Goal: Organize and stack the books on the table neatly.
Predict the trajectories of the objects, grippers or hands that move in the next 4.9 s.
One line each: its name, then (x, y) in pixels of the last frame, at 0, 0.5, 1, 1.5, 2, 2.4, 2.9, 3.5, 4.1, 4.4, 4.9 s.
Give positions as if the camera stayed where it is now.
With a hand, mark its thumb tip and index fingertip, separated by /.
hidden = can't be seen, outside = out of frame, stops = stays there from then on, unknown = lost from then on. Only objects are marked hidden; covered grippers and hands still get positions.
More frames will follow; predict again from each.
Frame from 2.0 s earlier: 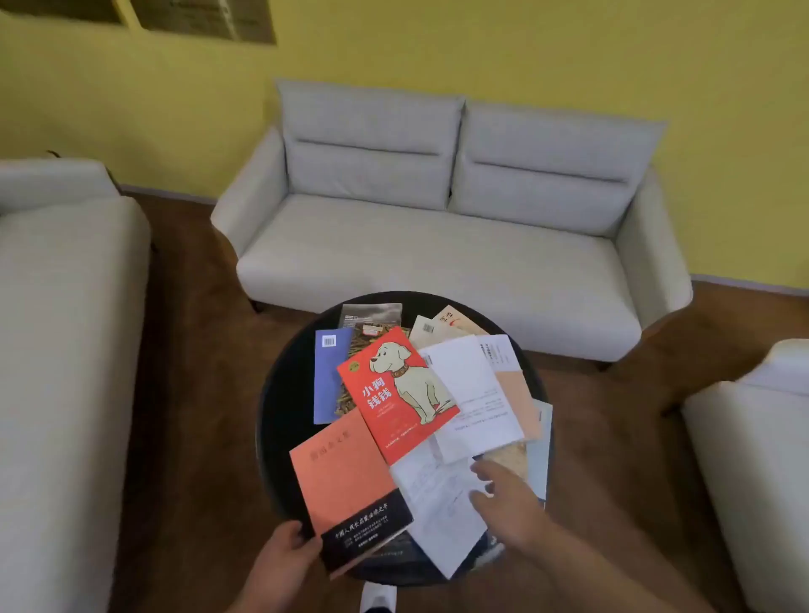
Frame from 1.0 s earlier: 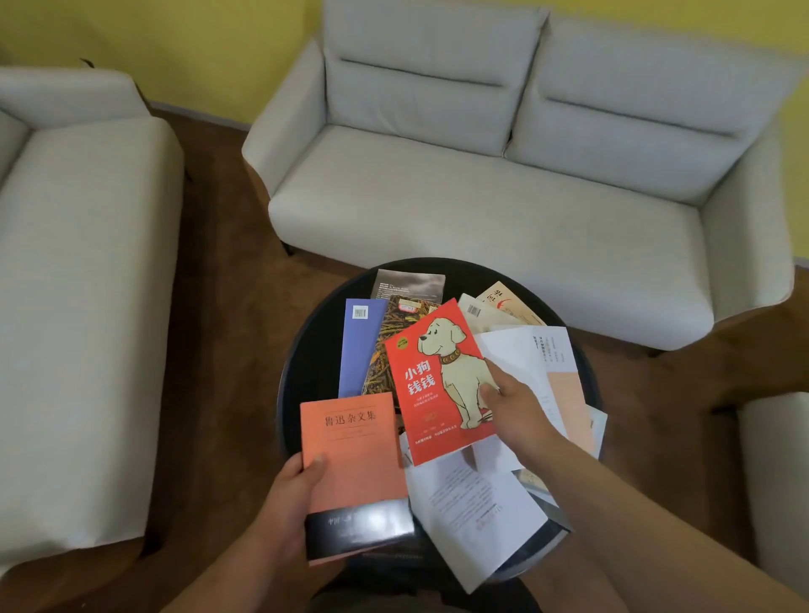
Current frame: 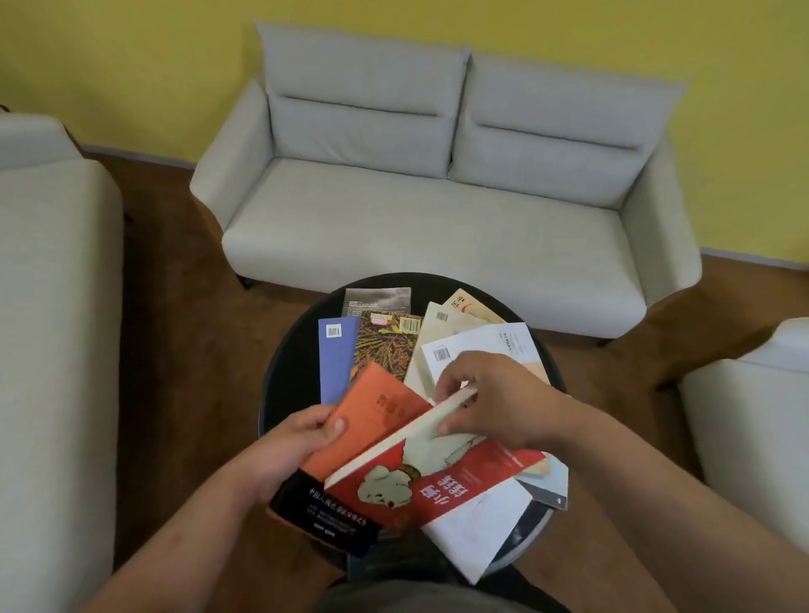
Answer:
orange book with black band: (354, 452) (387, 404) hidden hidden hidden hidden hidden hidden hidden hidden hidden
red book with white dog: (430, 468) (413, 480) (435, 472) (531, 533) (501, 522) (503, 524) (493, 554) (482, 517) (472, 505) (450, 514) (387, 524)
white book with QR codes: (478, 525) (478, 525) (478, 525) (478, 525) (478, 525) (469, 516) (467, 571) (428, 584) (421, 591) (411, 604) (413, 584)
white and blue book with calligraphy: (401, 556) (401, 556) (401, 556) (401, 556) (404, 522) (478, 589) (478, 589) (478, 589) (478, 589) (478, 589) hidden
left hand: (350, 417)/(357, 419) (405, 460)/(404, 432) (417, 449)/(413, 430) (406, 525)/(391, 522) (381, 551)/(348, 530) (398, 490)/(404, 493) (370, 488)/(380, 487) (347, 575)/(362, 567) (398, 608)/outside (337, 542)/(326, 565) (371, 513)/(360, 513)
right hand: (434, 419)/(434, 399) (399, 395)/(412, 353) (458, 423)/(458, 422) (540, 521)/(543, 504) (506, 509)/(505, 486) (504, 508)/(498, 486) (495, 526)/(488, 511) (488, 499)/(482, 490) (481, 485)/(475, 480) (457, 496)/(454, 488) (392, 506)/(396, 504)

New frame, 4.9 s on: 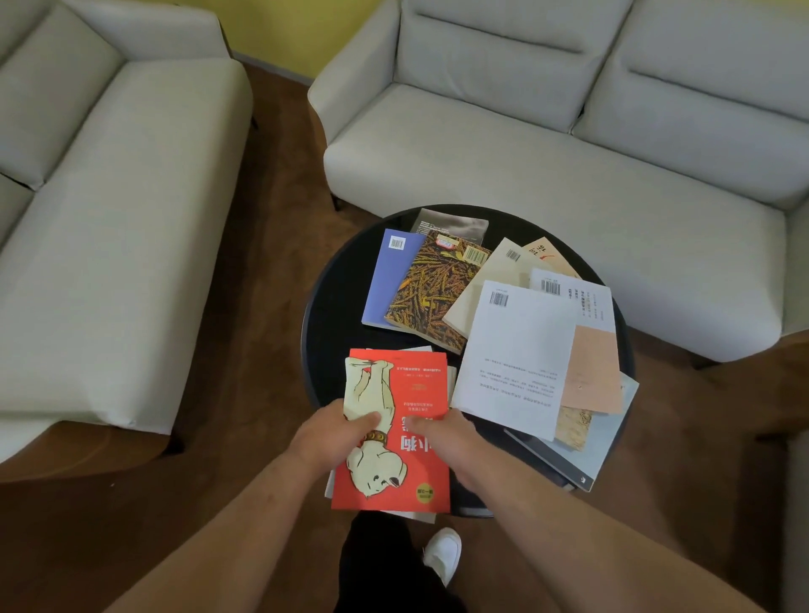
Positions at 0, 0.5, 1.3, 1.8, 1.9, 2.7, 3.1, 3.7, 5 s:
red book with white dog: (393, 428) (392, 431) (395, 421) (395, 409) (395, 408) (403, 411) (424, 412) stops
white book with barcode: (516, 358) (516, 358) (516, 358) (516, 358) (516, 358) (516, 358) (516, 358) (530, 356) (374, 431)
peach and white book: (589, 341) (589, 341) (589, 341) (589, 341) (589, 341) (589, 341) (589, 341) (592, 342) (558, 428)
left hand: (380, 411)/(372, 411) (371, 430)/(352, 411) (374, 385)/(372, 382) (379, 377)/(380, 368) (378, 375)/(377, 368) (379, 417)/(376, 412) (422, 329)/(416, 324) (511, 353)/(478, 331) (354, 402)/(353, 394)
right hand: (401, 411)/(407, 415) (411, 418)/(414, 403) (420, 411)/(415, 404) (429, 397)/(423, 395) (431, 400)/(423, 398) (430, 428)/(429, 410) (564, 382)/(557, 387) (575, 363)/(612, 376) (585, 444)/(586, 433)

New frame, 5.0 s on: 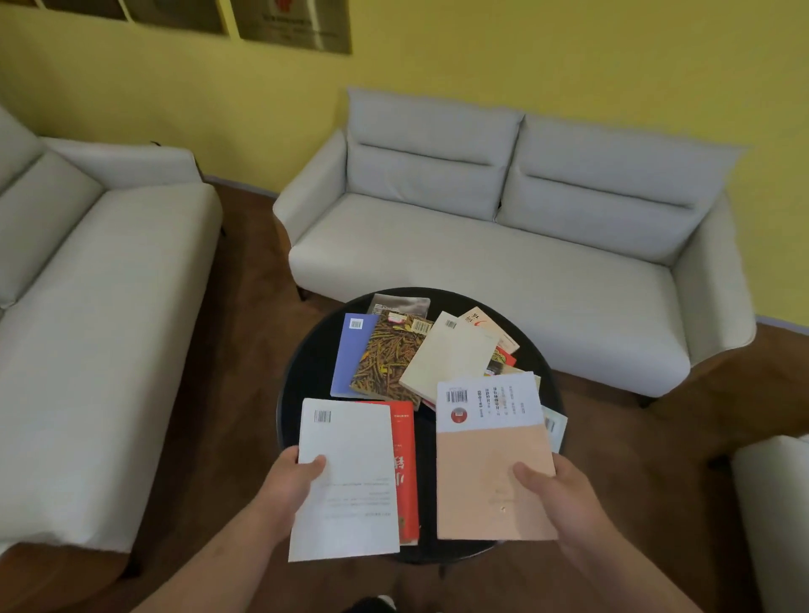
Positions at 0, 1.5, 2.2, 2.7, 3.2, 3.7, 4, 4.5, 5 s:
white book with barcode: (345, 478) (360, 499) hidden hidden hidden hidden hidden hidden hidden
peach and white book: (494, 455) (381, 427) (374, 465) (376, 466) (381, 469) (380, 469) (402, 474) (419, 462) (402, 455)
left hand: (328, 460)/(327, 454) (334, 436)/(349, 404) (339, 465)/(345, 453) (345, 467)/(350, 431) (346, 464)/(334, 427) (342, 447)/(350, 440) (370, 442)/(376, 427) (381, 440)/(363, 426) (393, 449)/(404, 431)
right hand: (515, 464)/(517, 456) (433, 406)/(422, 386) (412, 460)/(401, 442) (409, 460)/(406, 444) (405, 463)/(407, 450) (404, 461)/(404, 452) (425, 479)/(431, 454) (445, 459)/(447, 440) (424, 445)/(412, 441)

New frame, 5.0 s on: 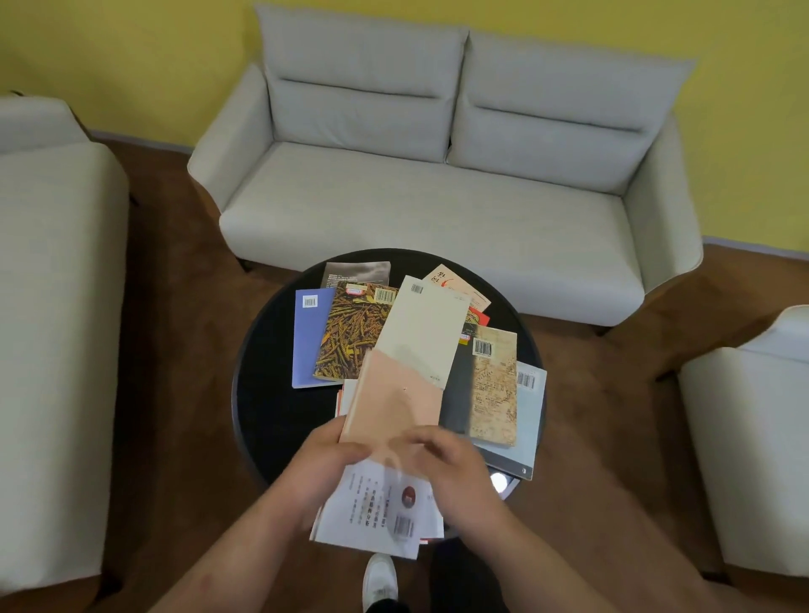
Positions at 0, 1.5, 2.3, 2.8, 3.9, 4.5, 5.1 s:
peach and white book: (384, 452) (370, 472) (370, 472) (370, 472) (370, 472) hidden hidden
cream book titled Hesitation: (423, 329) (427, 325) (407, 306) (313, 365) (272, 402) (294, 420) (398, 365)
black, orange and tan book: (482, 384) (482, 375) (490, 370) (451, 427) (418, 461) (384, 463) (399, 535)
left hand: (374, 453)/(383, 427) (399, 344)/(391, 346) (398, 319)/(388, 307) (304, 387)/(297, 367) (253, 426)/(253, 406) (270, 443)/(274, 423) (346, 376)/(356, 367)
right hand: (409, 444)/(394, 441) (496, 393)/(489, 386) (502, 368)/(501, 366) (483, 440)/(471, 416) (451, 433)/(466, 383) (403, 441)/(419, 410) (467, 362)/(426, 384)

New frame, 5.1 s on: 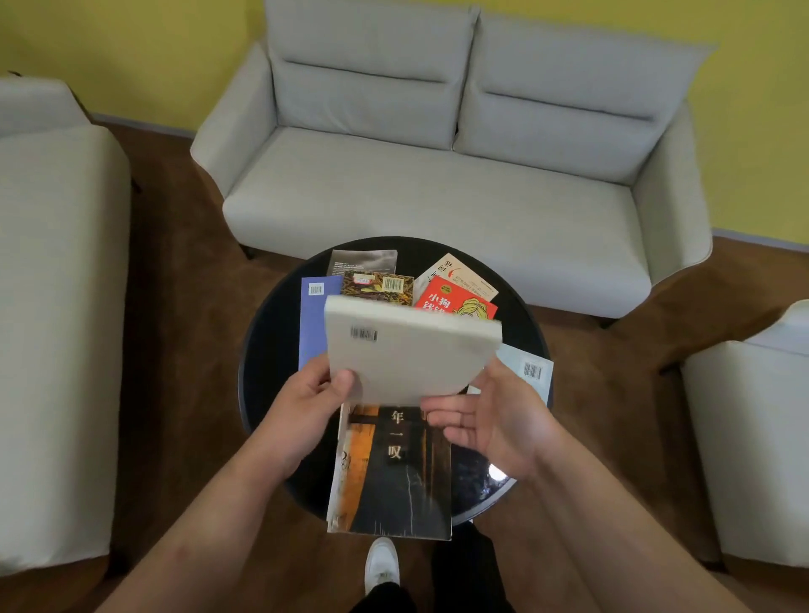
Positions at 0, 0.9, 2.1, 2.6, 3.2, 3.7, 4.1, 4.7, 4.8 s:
cream book titled Hesitation: (408, 354) (388, 438) (400, 448) (402, 446) (402, 446) (402, 446) (402, 446) hidden hidden
brown twig-patterned book: (377, 291) (377, 291) (377, 291) (377, 291) (379, 321) (385, 252) (361, 407) (376, 464) (379, 465)
light blue book with arrows: (523, 375) (523, 375) (523, 375) (523, 375) (528, 392) (561, 373) (539, 383) (466, 469) (470, 467)
left hand: (357, 364)/(367, 355) (346, 462)/(354, 436) (379, 422)/(369, 385) (341, 381)/(350, 381) (360, 347)/(345, 350) (348, 282)/(343, 271) (321, 428)/(328, 402) (355, 492)/(355, 452) (352, 477)/(355, 445)
right hand: (478, 351)/(435, 373) (444, 381)/(453, 364) (416, 434)/(433, 397) (512, 416)/(515, 408) (524, 426)/(540, 429) (567, 390)/(568, 382) (559, 394)/(557, 373) (493, 468)/(493, 443) (491, 466)/(490, 445)

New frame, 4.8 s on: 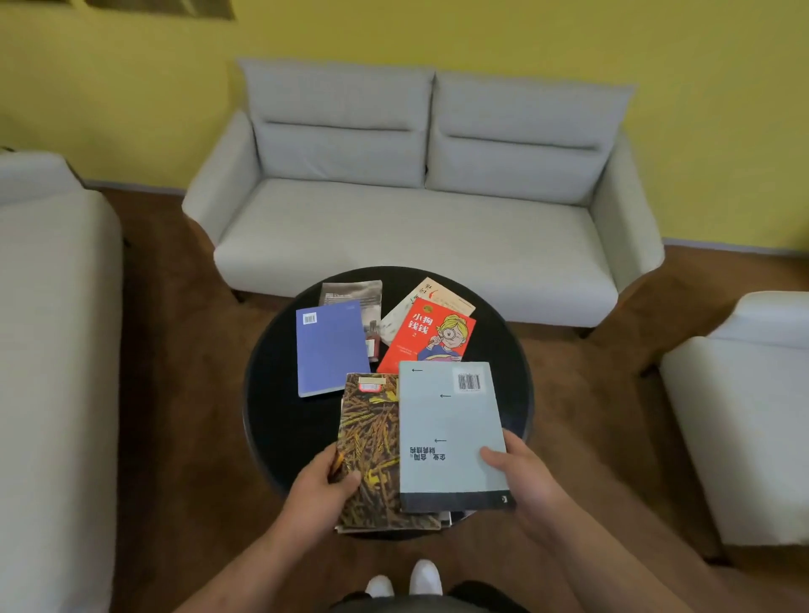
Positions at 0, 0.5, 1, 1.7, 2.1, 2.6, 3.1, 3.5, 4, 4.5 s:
brown twig-patterned book: (379, 451) (410, 491) (410, 491) hidden hidden hidden hidden hidden hidden hidden
light blue book with arrows: (454, 436) (425, 369) (411, 430) (393, 455) (390, 456) (408, 447) stops
left hand: (356, 476)/(358, 448) (343, 371)/(391, 388) (372, 422)/(378, 387) (376, 436)/(374, 430) (337, 415)/(384, 444) (353, 413)/(398, 442) (389, 427)/(372, 395) (361, 433)/(392, 443) (391, 441)/(372, 387) (321, 380)/(304, 383)
right hand: (479, 452)/(477, 435) (482, 389)/(467, 374) (455, 411)/(447, 395) (416, 444)/(418, 414) (428, 421)/(430, 432) (453, 411)/(420, 433) (430, 425)/(432, 385) (429, 437)/(428, 430) (424, 436)/(429, 380) (449, 353)/(447, 358)

